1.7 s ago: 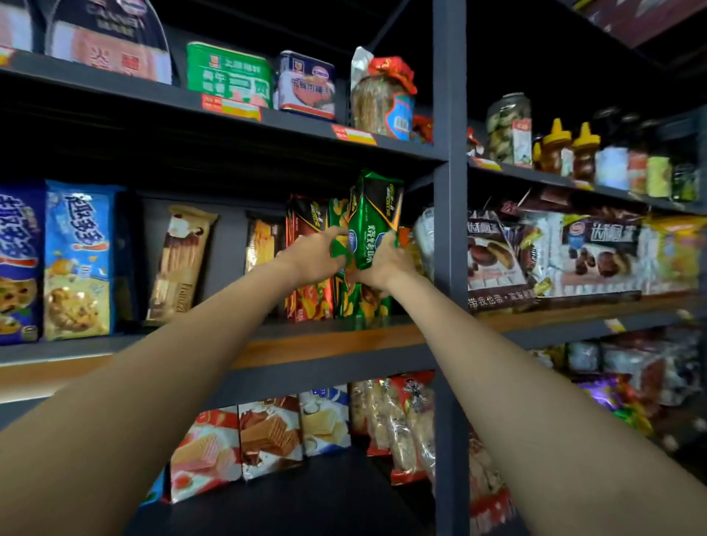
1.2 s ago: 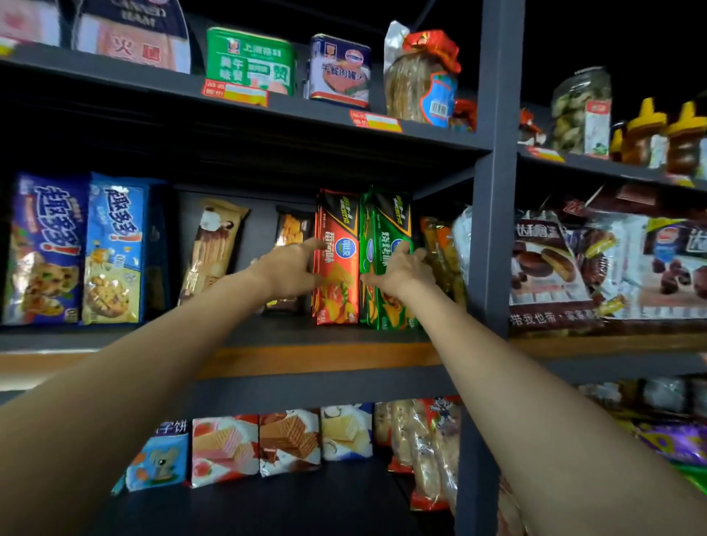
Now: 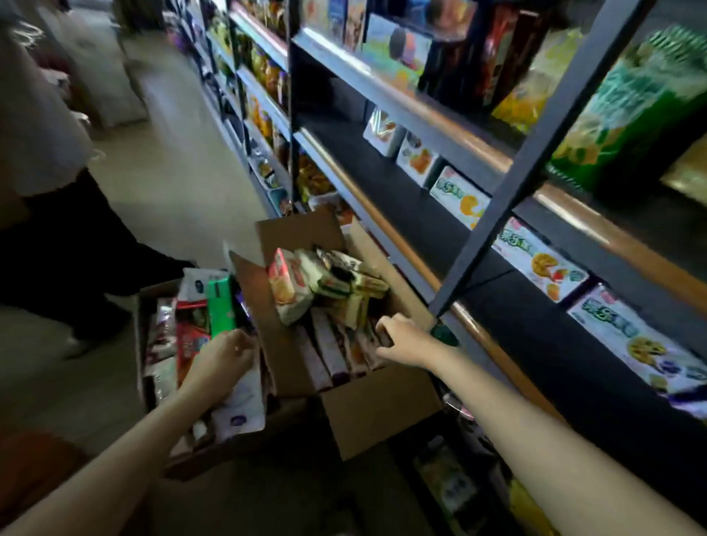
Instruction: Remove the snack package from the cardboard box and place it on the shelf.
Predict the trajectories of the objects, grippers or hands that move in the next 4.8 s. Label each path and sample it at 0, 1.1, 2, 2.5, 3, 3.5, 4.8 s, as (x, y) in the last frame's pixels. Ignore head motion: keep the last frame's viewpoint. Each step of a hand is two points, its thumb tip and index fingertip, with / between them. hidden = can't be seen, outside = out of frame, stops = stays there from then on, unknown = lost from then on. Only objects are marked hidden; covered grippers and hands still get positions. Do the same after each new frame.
red and cream biscuit pack: (287, 285) (289, 252) outside hidden outside outside hidden
pale yellow cracker pack with green trim: (320, 273) hidden hidden hidden hidden hidden (313, 260)
left hand: (248, 351)/(248, 348) (271, 248)/(267, 261) outside outside outside outside (247, 253)/(252, 251)
right hand: (373, 348)/(376, 329) (298, 256)/(309, 266) outside unknown

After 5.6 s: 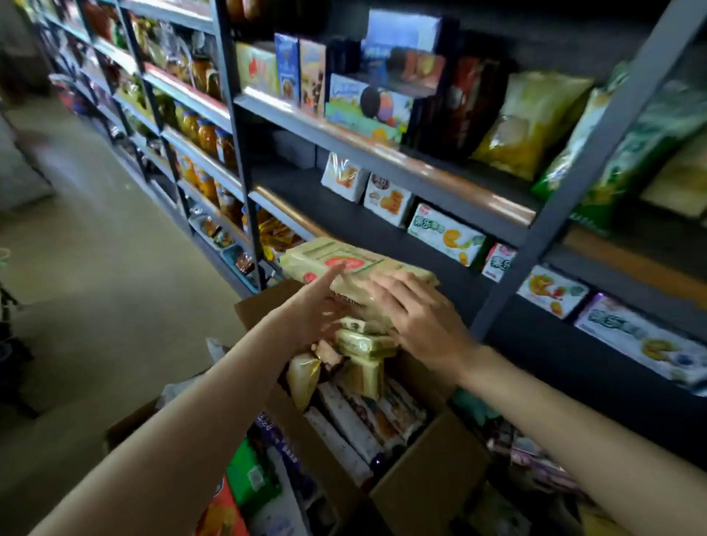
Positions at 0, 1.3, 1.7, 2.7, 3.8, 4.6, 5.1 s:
pale yellow cracker pack with green trim: (356, 271) outside outside outside hidden outside outside
pale yellow soda cracker pack: (367, 376) hidden hidden hidden (360, 380) (455, 326) (608, 212)
left hand: (348, 266)/(352, 296) outside outside outside (294, 401)/(298, 397) (439, 362)/(447, 314) (660, 274)/(676, 209)
right hand: (385, 308)/(369, 275) outside outside outside (358, 377)/(377, 365) (479, 298)/(497, 242) (680, 275)/outside

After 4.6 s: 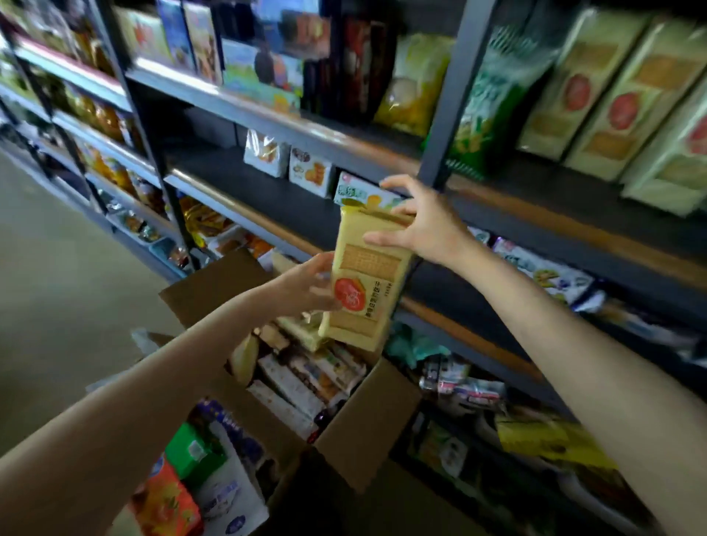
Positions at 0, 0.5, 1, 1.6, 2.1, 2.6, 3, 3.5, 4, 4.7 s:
pale yellow soda cracker pack: (365, 276) (482, 151) (633, 136) (552, 110) (542, 115) stops
pale yellow soda cracker pack: (300, 329) (300, 329) (300, 329) (300, 329) (300, 329) (300, 329) (290, 333) (288, 333) (296, 336) (439, 186)
left hand: (341, 305)/(347, 262) (480, 194)/(487, 138) (568, 167)/(587, 147) (544, 152)/(551, 124) (534, 154)/(549, 139) (256, 368)/(254, 364) (219, 349)/(223, 343) (231, 347)/(237, 342) (272, 317)/(278, 335) (435, 219)/(438, 184)
right hand: (357, 238)/(374, 188) (492, 192)/(534, 141) (628, 151)/(662, 133) (559, 110)/(580, 110) (577, 126)/(584, 114) (327, 323)/(313, 309) (305, 336)/(310, 325) (296, 346)/(314, 327) (300, 320)/(319, 326) (465, 184)/(469, 172)

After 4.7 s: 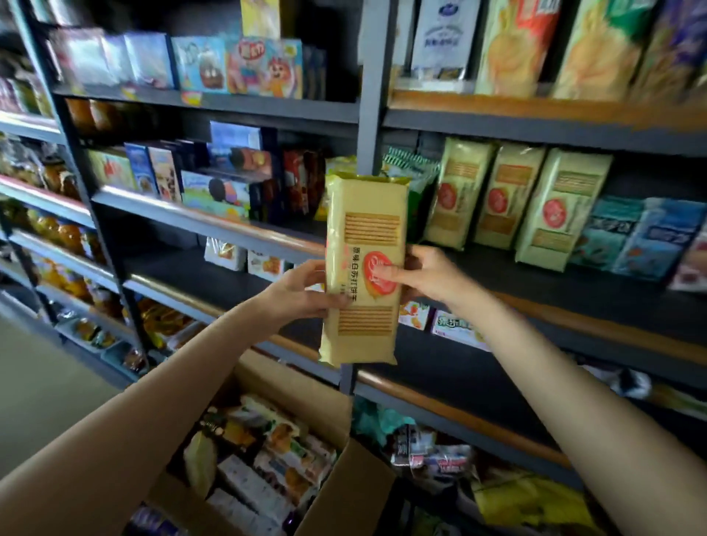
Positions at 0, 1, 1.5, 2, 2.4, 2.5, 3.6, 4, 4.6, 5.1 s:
pale yellow soda cracker pack: (365, 271) (505, 215) (459, 207) (442, 214) stops
white and brown breakfast biscuit pack with green ends: (282, 483) (282, 483) (282, 483) (282, 483) (282, 483) (282, 483) (283, 451) (300, 413) (565, 450) outside
left hand: (351, 304)/(353, 274) (488, 235)/(484, 213) (453, 217)/(442, 203) (420, 232)/(425, 212) (225, 351)/(221, 343) (174, 406)/(172, 393) (211, 455)/(219, 453) (284, 425)/(281, 430) (525, 438)/(526, 441) (655, 471)/(655, 462)
right hand: (372, 273)/(377, 262) (507, 219)/(526, 200) (462, 216)/(485, 188) (454, 206)/(470, 190) (306, 309)/(301, 291) (281, 358)/(276, 340) (286, 478)/(308, 463) (317, 448)/(340, 412) (598, 516)/(619, 474) outside

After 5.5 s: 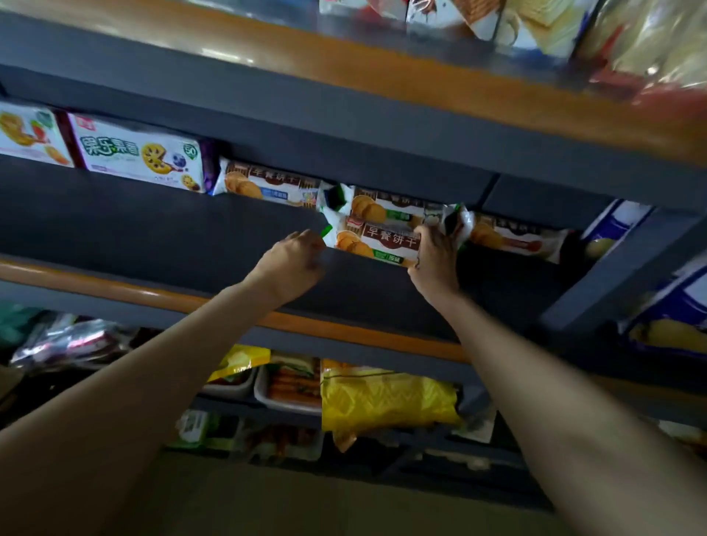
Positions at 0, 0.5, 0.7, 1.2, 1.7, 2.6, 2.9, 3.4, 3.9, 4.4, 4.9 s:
white and brown breakfast biscuit pack with green ends: (384, 241) (384, 224) (391, 226) (391, 226) (391, 226) (391, 226) (391, 226) (391, 226) (391, 226) hidden hidden
white and purple blueberry cookie pack: outside outside outside outside outside outside (54, 164) (166, 224) (233, 182) (257, 195) (257, 195)
left hand: (316, 261)/(319, 244) (268, 268)/(277, 254) (80, 315)/(108, 313) outside outside unknown
right hand: (421, 263)/(415, 233) (400, 254)/(407, 217) (247, 265)/(249, 236) outside outside unknown

